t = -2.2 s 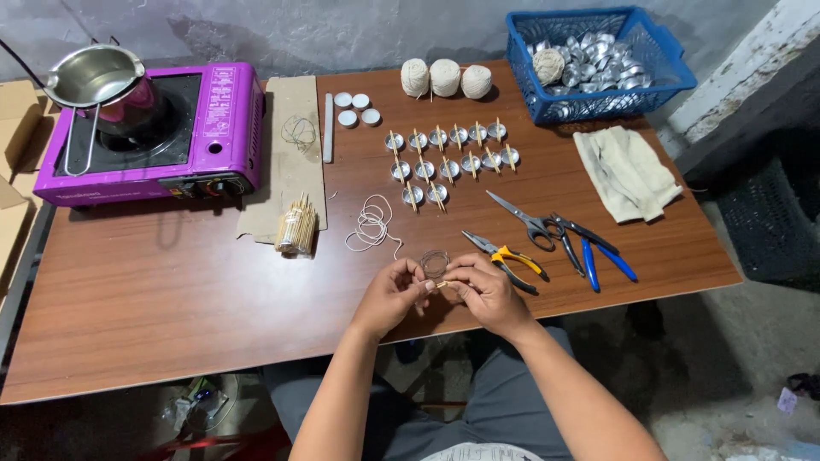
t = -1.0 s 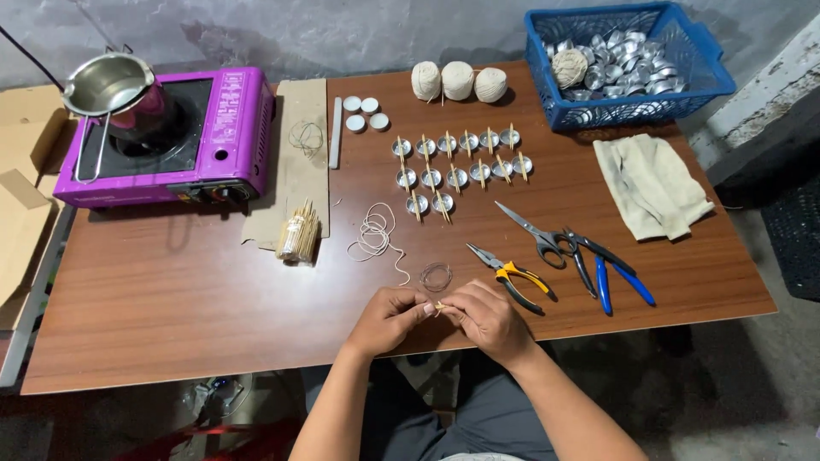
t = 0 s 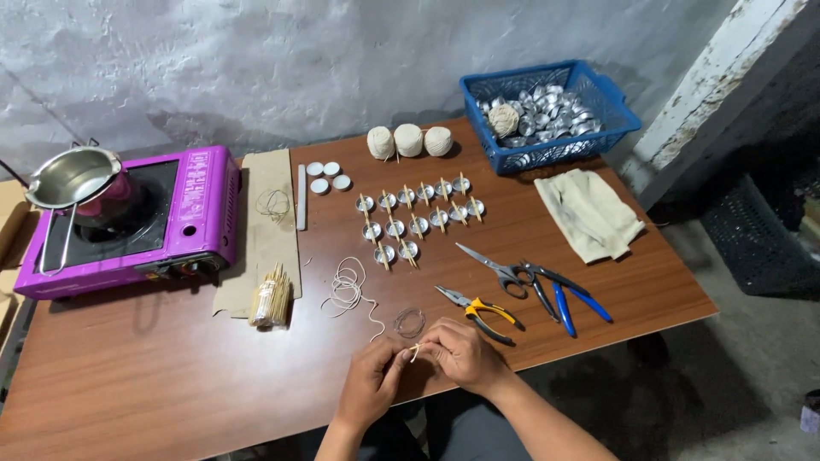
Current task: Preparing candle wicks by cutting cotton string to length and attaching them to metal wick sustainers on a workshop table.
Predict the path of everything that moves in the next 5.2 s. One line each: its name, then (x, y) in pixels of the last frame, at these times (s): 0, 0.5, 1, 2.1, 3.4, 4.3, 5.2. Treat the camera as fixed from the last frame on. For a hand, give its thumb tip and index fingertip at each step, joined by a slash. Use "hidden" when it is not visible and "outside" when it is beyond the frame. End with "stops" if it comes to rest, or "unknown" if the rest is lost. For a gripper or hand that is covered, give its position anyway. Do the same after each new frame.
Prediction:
wooden stick holder with wick: (415, 350) (410, 343) (409, 340) (409, 340) (403, 335) (400, 325) (404, 349)
aluminium tealight cup: hidden hidden hidden (548, 109) (432, 246) stops
left hand: (408, 352)/(413, 357) (399, 345)/(401, 360) (398, 345)/(400, 358) (399, 344)/(401, 357) (394, 340)/(394, 356) (394, 333)/(404, 334) (400, 350)/(398, 365)
right hand: (420, 344)/(425, 348) (449, 324)/(441, 309) (533, 126)/(538, 131) (554, 108)/(553, 101) (430, 263)/(433, 235) (407, 330)/(402, 316) (403, 345)/(397, 345)

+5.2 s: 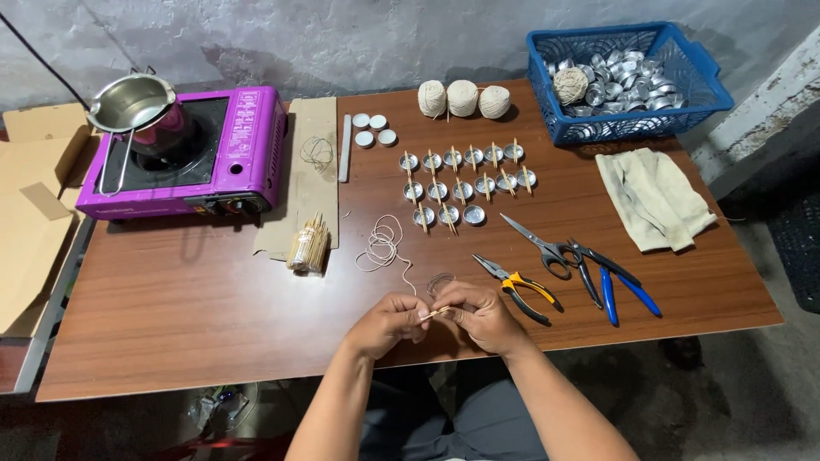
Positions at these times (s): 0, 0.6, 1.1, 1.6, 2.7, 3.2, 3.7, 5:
wooden stick holder with wick: (436, 312) (437, 303) (434, 304) (434, 305) (473, 243) (474, 216) stops
left hand: (431, 313)/(427, 328) (438, 311)/(439, 318) (436, 308)/(437, 327) (435, 308)/(437, 326) (435, 306)/(438, 289) (435, 308)/(439, 297) (435, 310)/(439, 297) (427, 299)/(427, 303)
right hand: (435, 309)/(429, 308) (439, 297)/(437, 301) (438, 301)/(437, 305) (437, 301)/(433, 301) (473, 262)/(470, 268) (479, 230)/(478, 248) (475, 224)/(494, 251) (485, 294)/(479, 276)

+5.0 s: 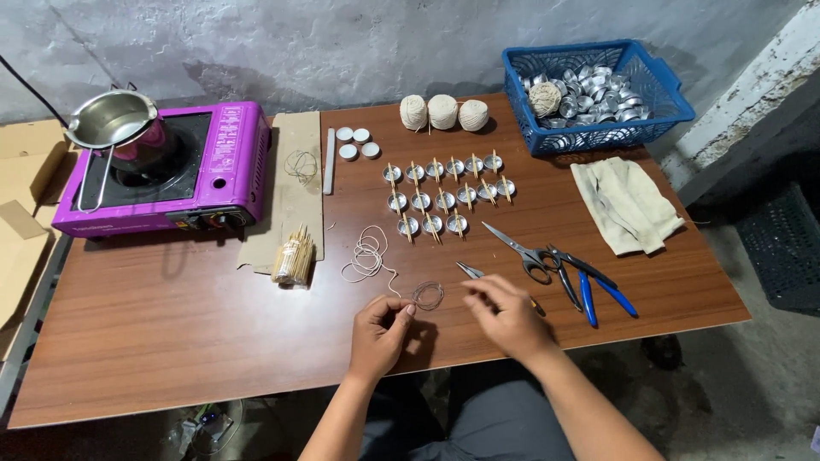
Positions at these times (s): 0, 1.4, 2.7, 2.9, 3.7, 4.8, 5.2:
coil of thin wire: (428, 296) (418, 297) (423, 299) (418, 304) (431, 311) (424, 293) (429, 278)
left hand: (412, 308)/(413, 311) (404, 297)/(408, 301) (415, 301)/(411, 299) (416, 303)/(407, 287) (424, 310)/(432, 290) (430, 333)/(439, 327) (436, 340)/(435, 329)
right hand: (469, 301)/(462, 283) (434, 307)/(427, 307) (474, 292)/(469, 290) (468, 299)/(455, 291) (437, 329)/(427, 335) (530, 273)/(533, 257) (548, 262)/(545, 234)

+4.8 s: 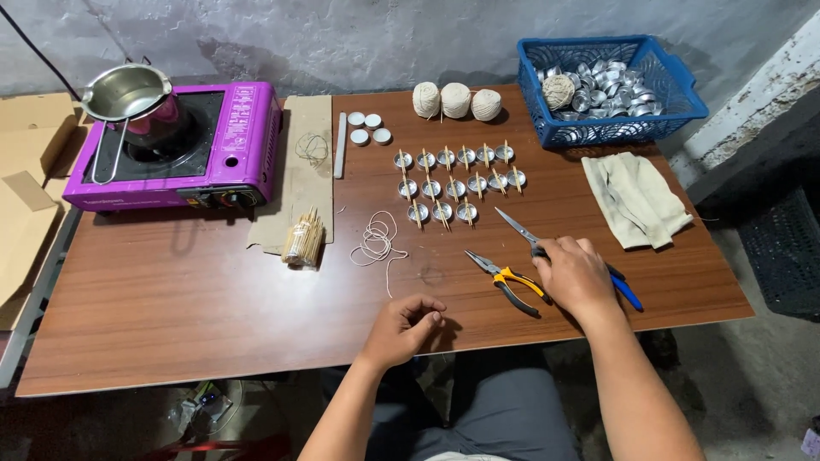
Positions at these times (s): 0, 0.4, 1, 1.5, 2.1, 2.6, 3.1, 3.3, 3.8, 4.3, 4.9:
coil of thin wire: (432, 278) (438, 263) (443, 259) (454, 263) (459, 265) (461, 267) (481, 250) (481, 249) (482, 250) (483, 252) (442, 242)
black-handled scissors: (534, 241) (543, 234) (485, 346) (485, 343) (516, 292) (485, 279) (496, 269) (495, 268) (497, 269) (547, 295) (459, 347)
left hand: (437, 316)/(446, 311) (444, 323)/(442, 312) (428, 314)/(417, 314) (432, 312)/(419, 307) (444, 320)/(430, 317) (448, 327)/(439, 317) (434, 307)/(436, 303) (424, 301)/(424, 295) (417, 298)/(417, 292) (423, 299)/(424, 300) (424, 298)/(425, 300)
right hand: (538, 262)/(541, 247) (556, 251)/(554, 224) (496, 363)/(482, 353) (493, 358)/(477, 350) (477, 318)/(484, 302) (446, 301)/(463, 282) (460, 282)/(479, 267) (457, 283)/(477, 268) (462, 285)/(477, 272) (547, 307)/(521, 305) (459, 362)/(449, 379)

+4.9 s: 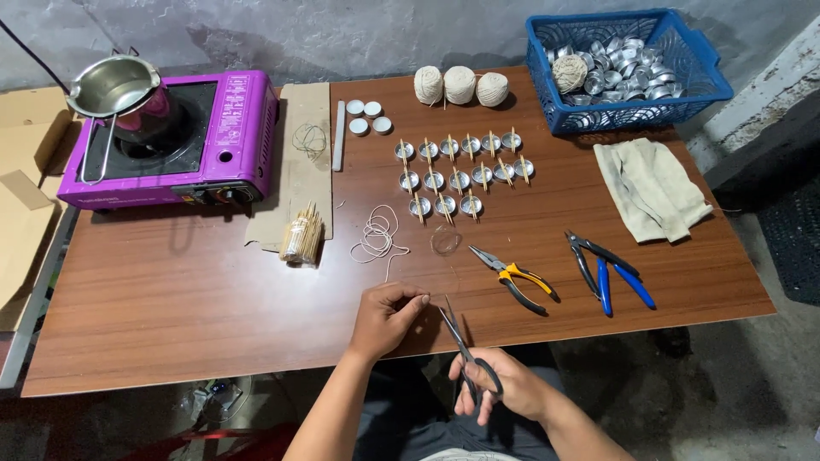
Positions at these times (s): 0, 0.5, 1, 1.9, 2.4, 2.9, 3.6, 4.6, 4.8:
black-handled scissors: (463, 348) (458, 343) (458, 344) (469, 347) (568, 256) (572, 261) (572, 262) (424, 347) (423, 337)
left hand: (427, 297)/(428, 299) (426, 299)/(430, 299) (426, 299)/(428, 299) (413, 287)/(414, 293) (380, 268)/(381, 260) (393, 287)/(401, 281) (390, 298)/(393, 294) (371, 285)/(376, 287) (380, 285)/(386, 287)
right hand: (463, 364)/(453, 380) (453, 359)/(451, 375) (452, 360)/(450, 374) (479, 374)/(457, 372) (537, 272)/(536, 263) (542, 271)/(546, 264) (540, 273)/(545, 266) (433, 360)/(417, 379) (430, 349)/(416, 367)

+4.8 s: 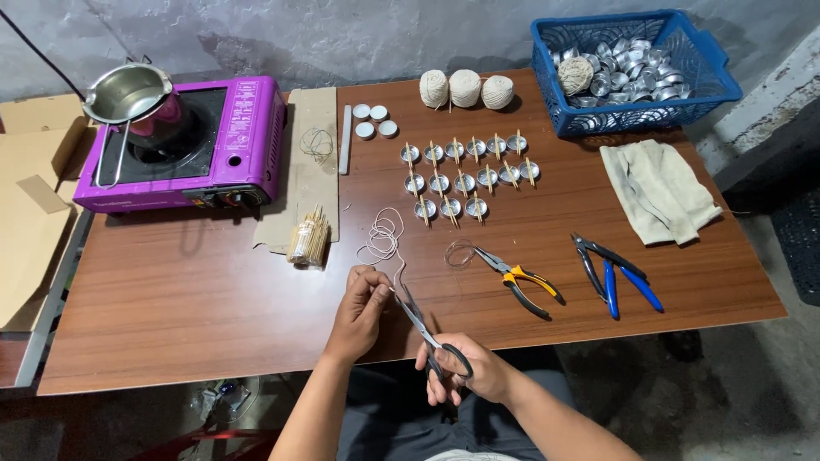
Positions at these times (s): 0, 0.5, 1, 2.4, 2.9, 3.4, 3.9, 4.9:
black-handled scissors: (428, 338) (449, 328) (448, 329) (547, 234) stops
short piece of cotton wick: hidden hidden hidden (422, 271) (435, 224) (439, 232) (443, 237) (445, 234)
left hand: (385, 286)/(392, 289) (422, 288)/(425, 289) (416, 283)/(422, 285) (421, 274)/(417, 267) (437, 230)/(424, 221) (439, 238)/(429, 229) (316, 201)/(308, 203) (317, 191)/(309, 199)
right hand: (435, 350)/(421, 368) (450, 346)/(440, 356) (443, 353)/(440, 357) (553, 263)/(554, 250) (441, 222)/(437, 201) (441, 221)/(444, 224) (438, 228)/(442, 233) (439, 226)/(443, 231)

